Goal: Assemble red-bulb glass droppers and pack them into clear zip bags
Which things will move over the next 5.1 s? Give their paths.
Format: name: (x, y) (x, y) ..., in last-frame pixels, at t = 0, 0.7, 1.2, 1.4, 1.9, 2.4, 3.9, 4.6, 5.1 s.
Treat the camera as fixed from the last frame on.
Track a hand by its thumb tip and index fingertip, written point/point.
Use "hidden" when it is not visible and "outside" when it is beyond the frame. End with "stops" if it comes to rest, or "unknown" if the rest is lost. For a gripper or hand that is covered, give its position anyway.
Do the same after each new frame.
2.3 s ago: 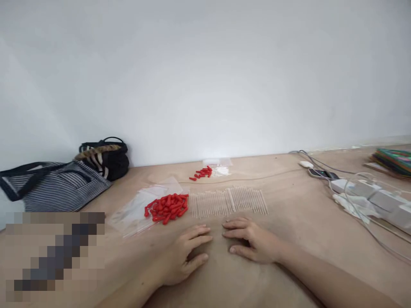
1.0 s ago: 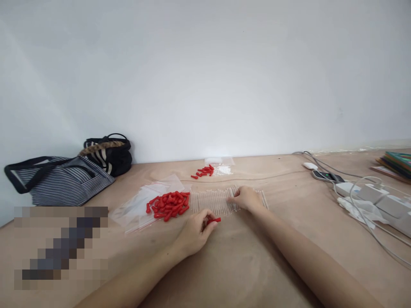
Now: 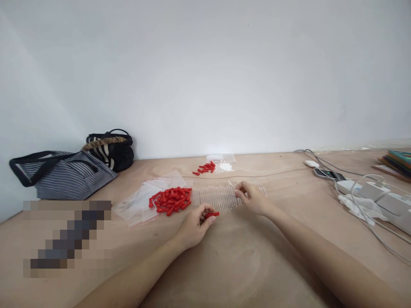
red rubber bulb: (213, 215) (210, 213) (209, 214) (209, 215) (211, 218) (210, 219) (272, 182) stops
clear glass dropper tube: (236, 190) (227, 214) (225, 215) (224, 216) (226, 219) (226, 219) hidden hidden (277, 195)
clear glass dropper tube: hidden hidden hidden hidden hidden hidden (267, 200) (260, 194) (225, 216)
left hand: (214, 218)/(215, 214) (214, 218)/(216, 213) (213, 216)/(215, 212) (213, 216)/(216, 213) (214, 220)/(218, 217) (216, 223)/(220, 219) (178, 198)/(175, 202) (210, 219)/(215, 218) (211, 217)/(215, 215)
right hand: (236, 193)/(235, 196) (231, 216)/(225, 218) (228, 220)/(222, 220) (228, 222)/(222, 222) (235, 220)/(225, 222) (231, 222)/(222, 224) (265, 191)/(269, 196) (254, 188)/(255, 193) (230, 219)/(228, 222)

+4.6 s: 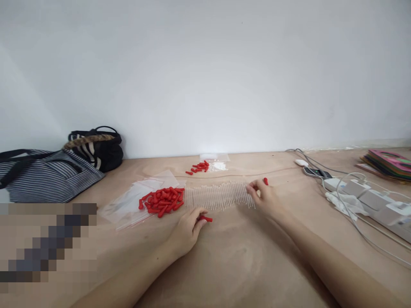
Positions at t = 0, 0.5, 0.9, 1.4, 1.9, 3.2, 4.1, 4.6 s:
red rubber bulb: (206, 218) (204, 214) (202, 217) (203, 221) (205, 224) (259, 182) stops
clear glass dropper tube: (253, 193) (219, 216) (218, 219) (219, 223) (221, 224) (264, 193) stops
clear glass dropper tube: hidden hidden hidden hidden hidden hidden (256, 196) (227, 210)
left hand: (203, 219)/(209, 218) (205, 218)/(208, 215) (206, 219)/(209, 216) (208, 223)/(209, 219) (210, 227)/(213, 224) (176, 202)/(173, 200) (179, 199)/(174, 204) (205, 222)/(205, 221)
right hand: (248, 187)/(248, 193) (224, 219)/(222, 222) (222, 221)/(220, 224) (224, 227)/(218, 228) (222, 226)/(218, 227) (264, 190)/(265, 193) (252, 186)/(257, 197) (229, 213)/(227, 215)

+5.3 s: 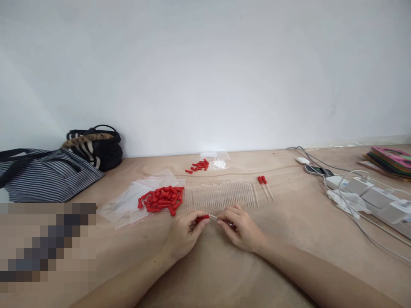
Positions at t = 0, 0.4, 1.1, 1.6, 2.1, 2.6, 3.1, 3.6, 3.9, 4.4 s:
red rubber bulb: (202, 218) (204, 220) (206, 224) (206, 222) (272, 179) (267, 180) stops
clear glass dropper tube: (218, 219) (218, 221) (220, 224) (219, 222) (279, 189) (278, 190) (277, 192) stops
clear glass dropper tube: hidden hidden hidden hidden hidden hidden (254, 195) (243, 190) (218, 214) (216, 219)
left hand: (206, 220)/(209, 218) (206, 222)/(211, 220) (209, 226)/(213, 226) (208, 226)/(213, 221) (169, 205)/(174, 208) (171, 210)/(176, 213) (199, 225)/(200, 214) (207, 230)/(205, 222) (205, 221)/(208, 217) (207, 221)/(209, 215)
right hand: (220, 224)/(218, 226) (221, 225)/(217, 228) (224, 223)/(218, 226) (221, 224)/(216, 226) (277, 186)/(276, 190) (263, 185)/(263, 188) (259, 195)/(260, 202) (243, 192)/(241, 194) (224, 218)/(215, 216) (220, 224)/(214, 222)

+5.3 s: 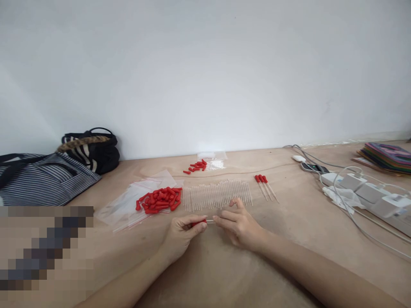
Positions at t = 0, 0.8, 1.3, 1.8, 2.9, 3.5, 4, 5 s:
red rubber bulb: (200, 222) (202, 225) (203, 225) (250, 178) (254, 179) stops
clear glass dropper tube: (215, 222) (217, 222) (217, 222) (256, 189) hidden hidden (260, 192) (260, 192)
red rubber bulb: hidden hidden hidden hidden hidden (190, 210) (201, 214) (201, 222)
clear glass dropper tube: hidden hidden hidden hidden (250, 194) (237, 195) (217, 213) (217, 219)
left hand: (208, 226)/(208, 219) (210, 228)/(213, 221) (210, 227)/(213, 224) (202, 224)/(205, 218) (175, 206)/(172, 204) (190, 212)/(192, 212) (205, 218)/(207, 214) (206, 224)/(210, 221)
right hand: (227, 223)/(213, 223) (223, 220)/(214, 223) (222, 222)/(213, 226) (256, 184)/(255, 191) (250, 190)/(253, 197) (238, 193)/(236, 196) (224, 216)/(217, 215) (229, 218)/(220, 221)

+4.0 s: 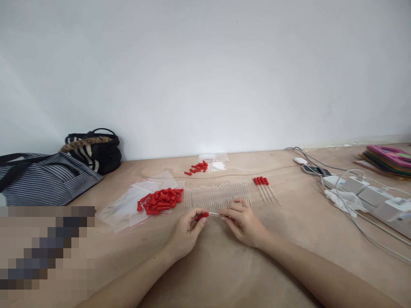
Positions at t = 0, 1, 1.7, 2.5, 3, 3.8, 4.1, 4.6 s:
red rubber bulb: (203, 216) (203, 223) (203, 227) (271, 175) (269, 180) stops
clear glass dropper tube: (218, 215) (219, 221) (219, 223) (278, 185) (276, 193) hidden hidden (278, 194)
clear glass dropper tube: hidden hidden hidden hidden hidden (249, 193) (249, 188) (224, 218)
left hand: (206, 220)/(208, 215) (208, 225)/(211, 223) (210, 228)/(212, 225) (190, 214)/(191, 211) (192, 216)/(193, 215) (177, 204)/(172, 204) (175, 203)/(171, 206) (207, 230)/(211, 225)
right hand: (226, 218)/(218, 217) (230, 220)/(221, 223) (229, 222)/(219, 225) (277, 185)/(276, 188) (274, 187)/(274, 188) (248, 192)/(252, 192) (248, 187)/(253, 195) (231, 220)/(226, 220)

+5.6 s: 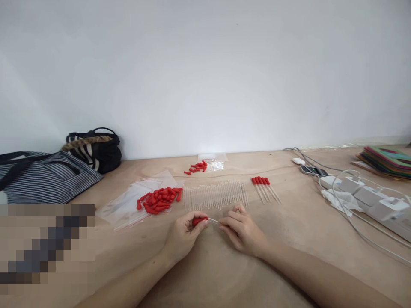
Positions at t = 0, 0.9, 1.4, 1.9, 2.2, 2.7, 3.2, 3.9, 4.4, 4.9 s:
red rubber bulb: (200, 221) (202, 225) (199, 226) (239, 176) (249, 181) stops
clear glass dropper tube: (217, 222) (218, 223) (216, 223) (249, 186) (256, 191) hidden hidden (258, 193) stops
clear glass dropper tube: hidden hidden hidden hidden hidden (245, 195) (245, 192) (222, 215) (217, 220) (215, 222)
red rubber bulb: hidden hidden hidden hidden hidden hidden hidden (165, 213) (180, 213) (180, 213)
left hand: (206, 222)/(207, 219) (211, 229)/(210, 225) (209, 228)/(207, 230) (194, 215)/(193, 201) (186, 210)/(184, 210) (175, 207)/(172, 204) (164, 207)/(163, 208) (206, 224)/(210, 219) (206, 223)/(209, 220) (204, 221)/(205, 217)
right hand: (224, 226)/(219, 228) (228, 222)/(221, 227) (225, 222)/(219, 228) (249, 187)/(248, 193) (257, 187)/(257, 192) (246, 191)/(250, 198) (246, 191)/(250, 201) (228, 220)/(225, 221) (225, 224)/(224, 227) (223, 227)/(221, 231)

